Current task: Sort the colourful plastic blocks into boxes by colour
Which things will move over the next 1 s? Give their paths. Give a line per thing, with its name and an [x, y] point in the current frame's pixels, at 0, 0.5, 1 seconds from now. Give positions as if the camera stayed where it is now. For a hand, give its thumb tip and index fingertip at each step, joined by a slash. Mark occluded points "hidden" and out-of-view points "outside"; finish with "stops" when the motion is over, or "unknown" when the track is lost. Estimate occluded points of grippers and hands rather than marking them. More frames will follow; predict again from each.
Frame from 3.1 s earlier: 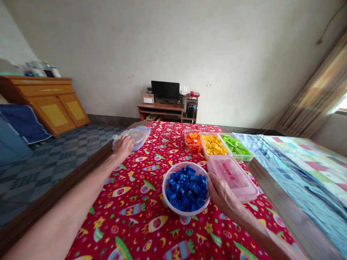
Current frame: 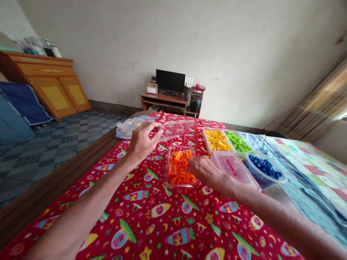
clear rectangular lid: [175, 130] [175, 132] [183, 158]
left hand: [162, 131]/[162, 130] [166, 134]/[167, 134] [191, 178]/[193, 181]
right hand: [188, 169]/[190, 170] [198, 159]/[200, 165] [197, 155]/[195, 156]

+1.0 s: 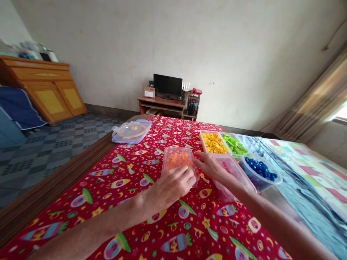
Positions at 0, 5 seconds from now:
round tub of blue blocks: [260, 172] [267, 155]
clear rectangular lid: [179, 162] [196, 135]
round lid with orange rim: [132, 131] [146, 119]
left hand: [188, 182]/[189, 184] [134, 118]/[132, 115]
right hand: [193, 159]/[192, 159] [288, 153]/[284, 158]

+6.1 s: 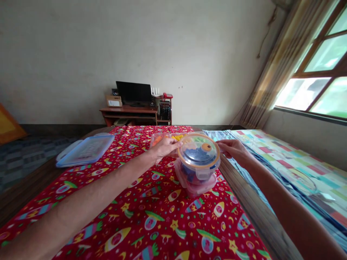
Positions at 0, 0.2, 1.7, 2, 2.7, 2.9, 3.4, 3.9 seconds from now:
round tub of blue blocks: [198, 165] [198, 167] [199, 166] [199, 166] [199, 166] [198, 166] [221, 153] hidden
round lid with orange rim: [199, 150] [199, 155] [200, 155] [200, 156] [200, 155] [200, 155] [225, 145] hidden
left hand: [186, 145]/[181, 147] [185, 149]/[178, 153] [179, 146]/[190, 150] unknown
right hand: [217, 144]/[213, 147] [216, 148]/[214, 154] [213, 145]/[206, 143] [214, 146]/[203, 145] [215, 142]/[211, 149] [207, 147]/[209, 154] [228, 138]/[231, 143] unknown

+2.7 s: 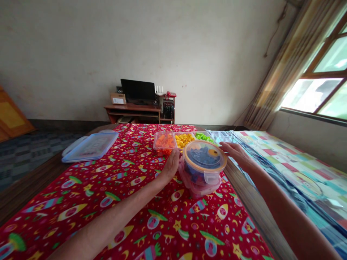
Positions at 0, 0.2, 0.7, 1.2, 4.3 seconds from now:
round tub of blue blocks: [203, 166] [203, 166] [227, 154] hidden [224, 163]
round lid with orange rim: [205, 155] [205, 155] [230, 146] hidden [225, 157]
clear box of yellow blocks: [184, 139] [184, 139] [184, 139] [184, 139] [175, 145]
left hand: [179, 151]/[184, 151] [181, 154]/[185, 153] [199, 146]/[202, 141] [167, 163]/[170, 163] [163, 151]/[167, 152]
right hand: [221, 143]/[216, 149] [212, 147]/[213, 154] [234, 138]/[237, 144] unknown

